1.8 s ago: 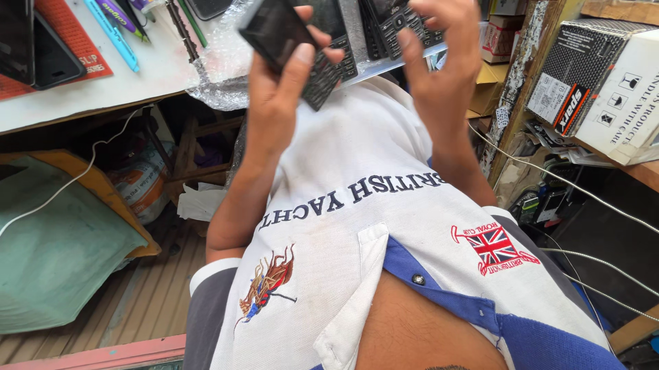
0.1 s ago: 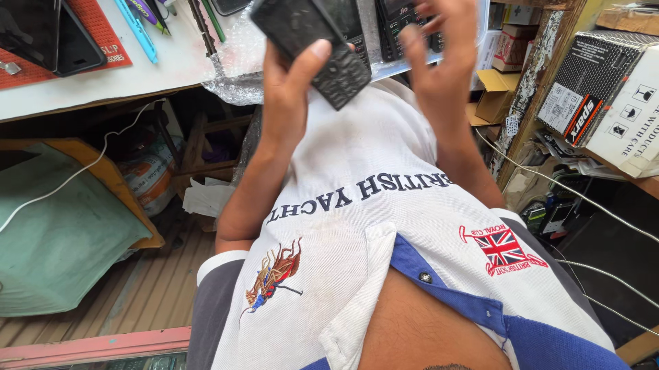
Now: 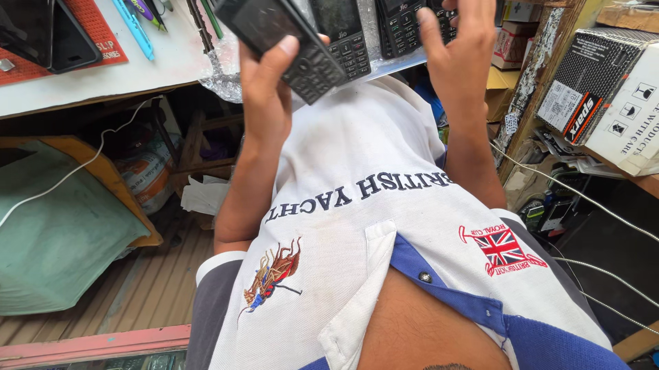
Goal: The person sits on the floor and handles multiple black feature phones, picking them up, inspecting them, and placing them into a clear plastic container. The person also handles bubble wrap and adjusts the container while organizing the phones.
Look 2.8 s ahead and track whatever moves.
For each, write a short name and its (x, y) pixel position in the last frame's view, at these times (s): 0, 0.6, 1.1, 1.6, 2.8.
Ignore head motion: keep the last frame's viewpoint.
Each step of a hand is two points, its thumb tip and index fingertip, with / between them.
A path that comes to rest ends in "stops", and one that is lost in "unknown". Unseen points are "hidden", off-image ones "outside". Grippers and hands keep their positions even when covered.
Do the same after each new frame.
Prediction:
stack of black keypad phones: (282, 41) (277, 49) (271, 49) (267, 45) (256, 42)
black keypad phone: hidden (442, 17) (481, 39) (438, 26) (467, 40)
left hand: (290, 45)/(284, 8) (283, 51)/(267, 6) (272, 47)/(264, 9) (270, 49)/(257, 4) (263, 54)/(254, 11)
right hand: (419, 16)/outside (409, 21)/outside (514, 23)/(494, 7) (464, 18)/outside (496, 22)/(469, 11)

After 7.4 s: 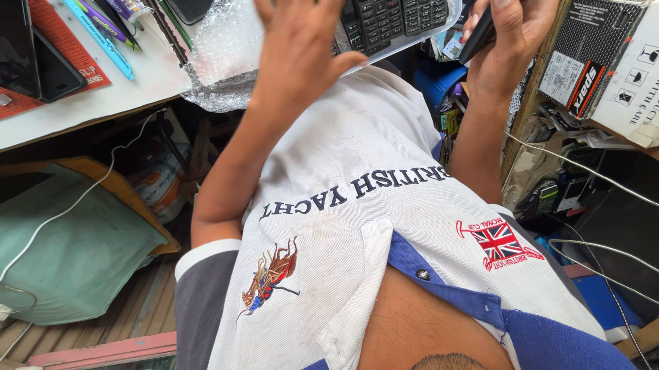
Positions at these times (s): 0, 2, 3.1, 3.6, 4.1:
black keypad phone: (479, 33) outside (570, 6) (516, 13) (470, 19)
bubble wrap sheet: (227, 57) (261, 51) hidden hidden (398, 5)
left hand: (353, 68)/outside (267, 54)/(220, 1) unknown
right hand: outside (449, 5)/outside (514, 6)/outside unknown

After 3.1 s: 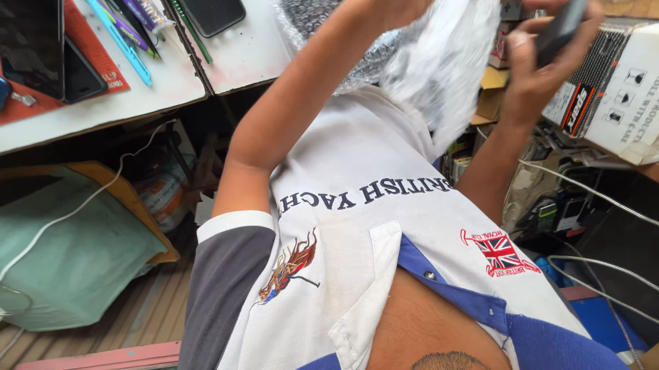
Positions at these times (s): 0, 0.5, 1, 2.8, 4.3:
black keypad phone: (559, 31) (509, 36) (466, 41) hidden (529, 33)
bubble wrap sheet: hidden hidden (403, 24) (371, 34) (371, 34)
clear plastic container: (355, 46) (355, 46) (355, 46) (355, 46) (372, 29)

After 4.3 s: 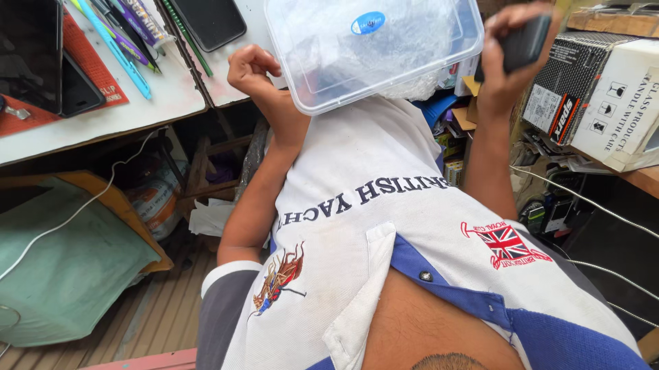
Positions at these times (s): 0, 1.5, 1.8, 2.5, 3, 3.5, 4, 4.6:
black keypad phone: (517, 46) hidden (528, 30) (468, 59) (463, 70) (480, 43) (479, 42) (460, 76)
clear plastic lid with blue label: (373, 39) (372, 42) (372, 41) (363, 50) (365, 48) (367, 48) (366, 47) (362, 58)
clear plastic container: (373, 49) (373, 49) (372, 46) (363, 57) (365, 56) (367, 55) (366, 54) (362, 64)
left hand: (320, 58)/(251, 42) (314, 86)/(291, 45) (329, 77)/(294, 47) (311, 100)/(295, 60) (325, 86)/(298, 57) (307, 90)/(305, 72) (286, 98)/(291, 77) (314, 100)/(304, 79)

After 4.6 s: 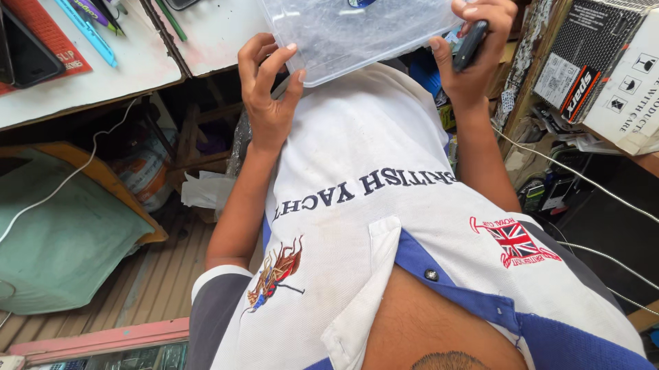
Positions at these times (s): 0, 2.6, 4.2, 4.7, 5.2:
black keypad phone: (470, 44) outside (465, 8) (430, 12) (391, 3)
bubble wrap sheet: (355, 29) (165, 87) (164, 60) stops
clear plastic container: (360, 29) (363, 45) stops
dark grey-backed keypad phone: hidden hidden (372, 25) (355, 38) (340, 50)
left hand: (307, 69)/(295, 45) (167, 26)/(195, 66) (359, 14)/(367, 6) unknown
right hand: (425, 38)/(465, 8) outside outside outside outside

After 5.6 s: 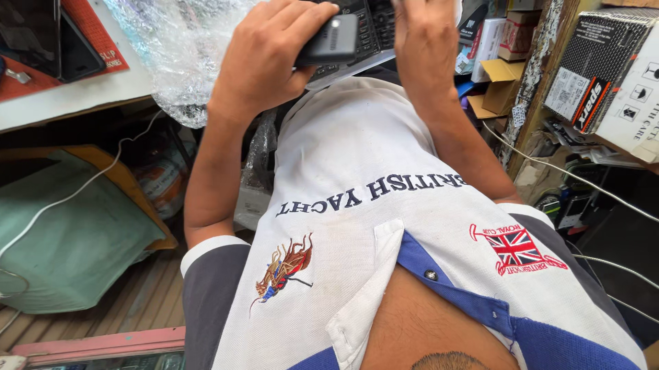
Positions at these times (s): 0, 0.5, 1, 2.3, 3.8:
black keypad phone: (385, 15) (397, 6) (397, 6) hidden hidden
bubble wrap sheet: (191, 53) (191, 53) (191, 53) (191, 53) (221, 59)
dark grey-backed keypad phone: (321, 39) (335, 6) (289, 19) (333, 56) (221, 122)
left hand: (309, 53)/(328, 10) (338, 16)/outside (305, 12)/outside (329, 70)/(318, 32) (235, 112)/(216, 98)
right hand: (399, 4)/outside outside (385, 9)/outside (374, 31)/(366, 7) (411, 27)/outside

